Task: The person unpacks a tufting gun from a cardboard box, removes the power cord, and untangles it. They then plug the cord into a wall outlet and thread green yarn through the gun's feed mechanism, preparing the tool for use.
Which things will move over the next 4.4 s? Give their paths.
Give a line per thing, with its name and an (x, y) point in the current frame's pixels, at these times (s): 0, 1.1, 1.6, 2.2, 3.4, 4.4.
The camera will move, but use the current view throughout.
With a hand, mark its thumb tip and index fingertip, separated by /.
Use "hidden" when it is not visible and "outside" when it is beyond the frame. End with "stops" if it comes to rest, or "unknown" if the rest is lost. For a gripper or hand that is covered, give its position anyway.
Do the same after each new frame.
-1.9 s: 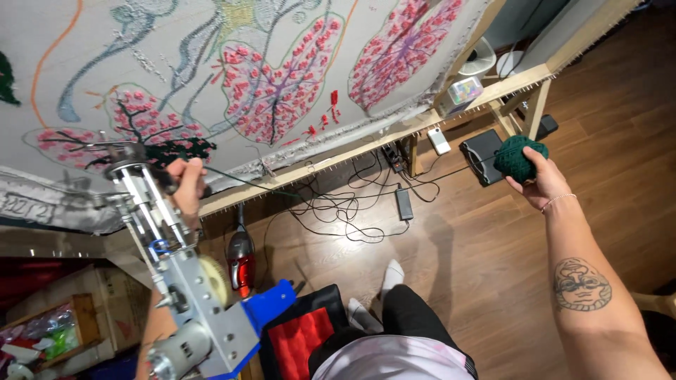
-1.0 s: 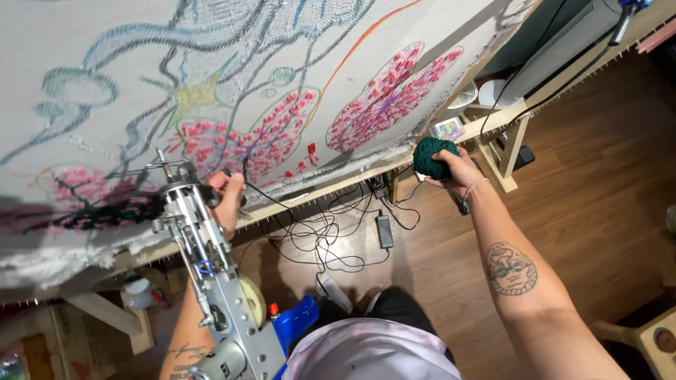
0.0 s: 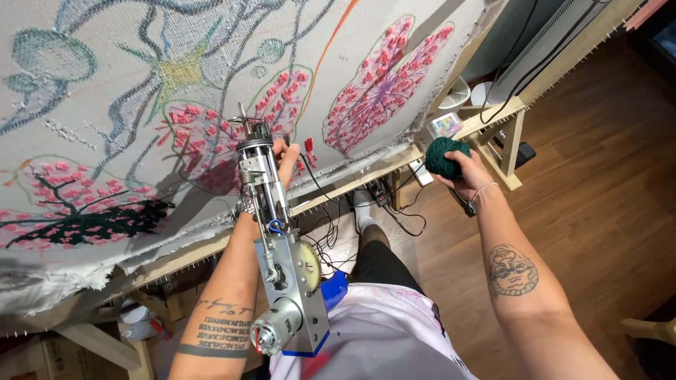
tufting gun with blue handle: (279, 251) (375, 360) (386, 346) (423, 297) (383, 277) (352, 268)
dark green yarn ball: (446, 157) (442, 280) stops
left hand: (297, 147)/(290, 163) (407, 235)/(403, 247) (434, 227)/(426, 239) (514, 221)/(504, 224) (463, 175)/(453, 188) (445, 174)/(440, 185)
right hand: (447, 155)/(454, 146) (579, 267)/(580, 249) (581, 260)/(573, 247) (564, 269)/(556, 249) (532, 216)/(521, 202) (522, 219)/(510, 204)

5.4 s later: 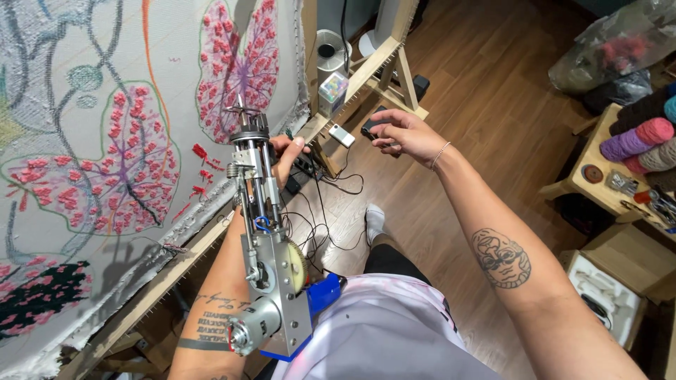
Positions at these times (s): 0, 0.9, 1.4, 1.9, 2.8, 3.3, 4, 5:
tufting gun with blue handle: (268, 245) (246, 269) (170, 317) (229, 300) (254, 293) (274, 260) (296, 236) (316, 245)
left hand: (301, 141)/(303, 151) (270, 150)/(277, 159) (180, 192)/(191, 202) (222, 191)/(230, 194) (244, 189)/(240, 200) (234, 197)/(240, 203) (249, 200)/(250, 211) (260, 198)/(251, 199)
right hand: (383, 128)/(374, 121) (363, 212)/(382, 213) (526, 89)/(528, 89) (443, 13)/(425, 8) (264, 186)/(263, 196) (242, 171)/(233, 183) (252, 167)/(247, 184) (251, 179)/(240, 172)

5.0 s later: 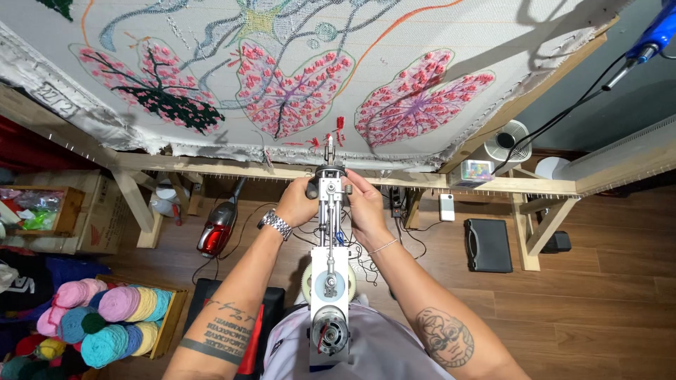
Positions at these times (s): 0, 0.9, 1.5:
tufting gun with blue handle: (330, 264) (314, 261) (307, 258)
left hand: (333, 197)/(328, 191) (318, 199)/(321, 191) (311, 195)/(316, 189)
right hand: (341, 181)/(342, 169) (344, 180)/(342, 187) (332, 185)/(332, 182)

